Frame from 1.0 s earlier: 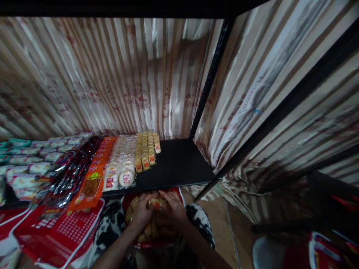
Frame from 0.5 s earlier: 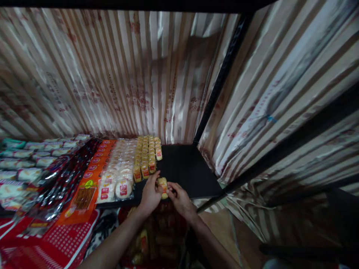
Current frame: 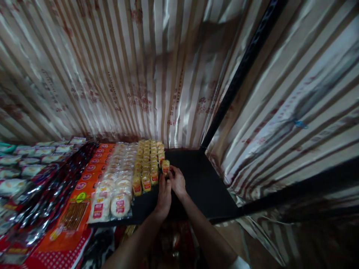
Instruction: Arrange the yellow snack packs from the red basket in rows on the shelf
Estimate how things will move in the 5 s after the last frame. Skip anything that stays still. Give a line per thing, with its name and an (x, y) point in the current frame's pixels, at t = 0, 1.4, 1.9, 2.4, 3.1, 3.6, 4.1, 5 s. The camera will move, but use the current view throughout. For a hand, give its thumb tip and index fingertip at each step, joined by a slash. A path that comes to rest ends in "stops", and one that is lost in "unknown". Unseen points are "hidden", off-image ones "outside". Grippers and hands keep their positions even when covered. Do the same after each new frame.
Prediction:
yellow snack pack: hidden hidden hidden hidden hidden (164, 232) (168, 183) (162, 170)
left hand: (168, 181)/(164, 172) (170, 192)/(171, 187) outside/(146, 268) outside/(128, 263) (140, 252)/(135, 248) (160, 239)/(157, 225) (169, 200)/(166, 190) (169, 186)/(163, 177)
right hand: (170, 172)/(168, 167) (170, 176)/(172, 169) (149, 254)/(144, 246) outside outside/(142, 252) (166, 239)/(165, 219) (172, 187)/(170, 175) (165, 175)/(166, 164)

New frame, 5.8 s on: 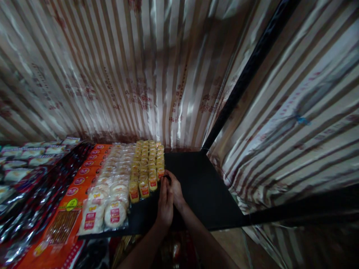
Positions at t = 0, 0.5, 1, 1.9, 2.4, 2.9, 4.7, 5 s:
left hand: (170, 190)/(165, 179) (168, 190)/(165, 180) (168, 191)/(166, 180) (168, 191)/(165, 180) (168, 190)/(165, 180) (166, 191)/(165, 181) (137, 245)/(139, 233) (139, 260)/(140, 242)
right hand: (165, 179)/(164, 171) (166, 174)/(163, 167) (165, 167)/(162, 160) (167, 153)/(160, 152) (168, 153)/(162, 152) (181, 166)/(176, 163) (149, 239)/(146, 231) (153, 248)/(149, 233)

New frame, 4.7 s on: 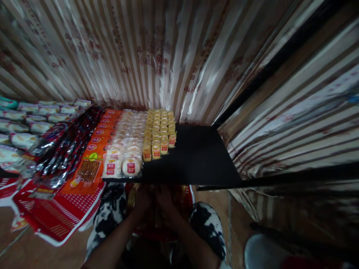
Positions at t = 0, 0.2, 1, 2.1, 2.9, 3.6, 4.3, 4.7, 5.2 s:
yellow snack pack: hidden hidden (165, 195) (175, 144) stops
left hand: (148, 191)/(149, 184) (151, 200)/(151, 190) (162, 204)/(163, 193) (179, 159)/(176, 150) (176, 160)/(175, 151) (177, 161)/(177, 152) (178, 161)/(176, 151) (178, 161)/(177, 152) (178, 166)/(180, 158)
right hand: (158, 189)/(155, 183) (162, 194)/(158, 185) (168, 206)/(166, 200) (178, 150)/(177, 144) (176, 151)/(175, 143) (183, 137)/(177, 135) (185, 129)/(177, 128) (185, 126)/(177, 126) (195, 163)/(188, 157)

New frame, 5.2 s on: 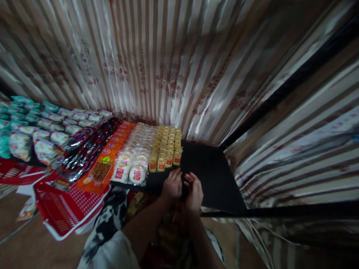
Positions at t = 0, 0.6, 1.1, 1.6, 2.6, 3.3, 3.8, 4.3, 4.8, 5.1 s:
yellow snack pack: hidden hidden hidden (166, 221) (172, 190) (169, 165) (169, 164) (169, 162) (168, 165) (168, 165)
left hand: (180, 180)/(182, 173) (153, 228)/(158, 220) (158, 222)/(161, 223) (160, 221)/(160, 216) (164, 187)/(165, 178) (168, 180)/(169, 173) (167, 180)/(170, 172) (168, 180)/(170, 172) (160, 215)/(166, 215) (157, 246)/(162, 243)
right hand: (196, 180)/(190, 174) (163, 228)/(160, 212) (166, 232)/(161, 218) (176, 223)/(178, 207) (172, 196)/(172, 189) (170, 170)/(172, 165) (172, 170)/(171, 170) (172, 171)/(171, 168) (169, 211)/(166, 208) (167, 240)/(163, 233)

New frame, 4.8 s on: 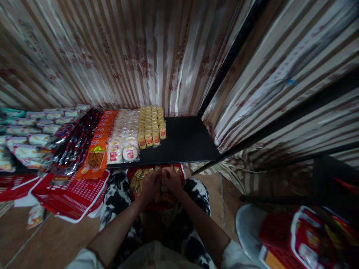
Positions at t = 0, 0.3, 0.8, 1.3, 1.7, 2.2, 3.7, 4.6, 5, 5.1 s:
yellow snack pack: hidden hidden (162, 176) (169, 162) (169, 141) (164, 138) stops
left hand: (157, 177)/(162, 176) (160, 199)/(164, 196) (160, 181)/(159, 174) (166, 163)/(163, 153) (168, 150)/(167, 143) (165, 148)/(166, 142) (166, 150)/(166, 142) (165, 170)/(169, 165) (162, 186)/(167, 178) (164, 186)/(168, 179)
right hand: (164, 172)/(162, 172) (168, 194)/(164, 191) (163, 182)/(165, 178) (171, 164)/(169, 161) (171, 142)/(170, 140) (166, 139)/(165, 137) (170, 128)/(165, 130) (177, 167)/(174, 165) (173, 177)/(172, 171) unknown

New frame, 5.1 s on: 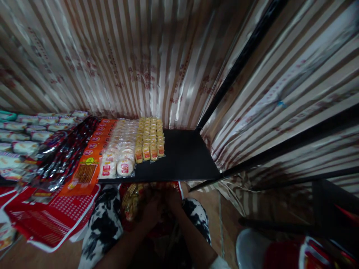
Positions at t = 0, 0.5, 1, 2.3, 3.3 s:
yellow snack pack: hidden hidden (165, 191) (161, 153) (161, 151)
left hand: (159, 206)/(163, 197) (160, 203)/(163, 194) (161, 196)/(164, 189) (157, 168)/(162, 159) (161, 168)/(162, 158)

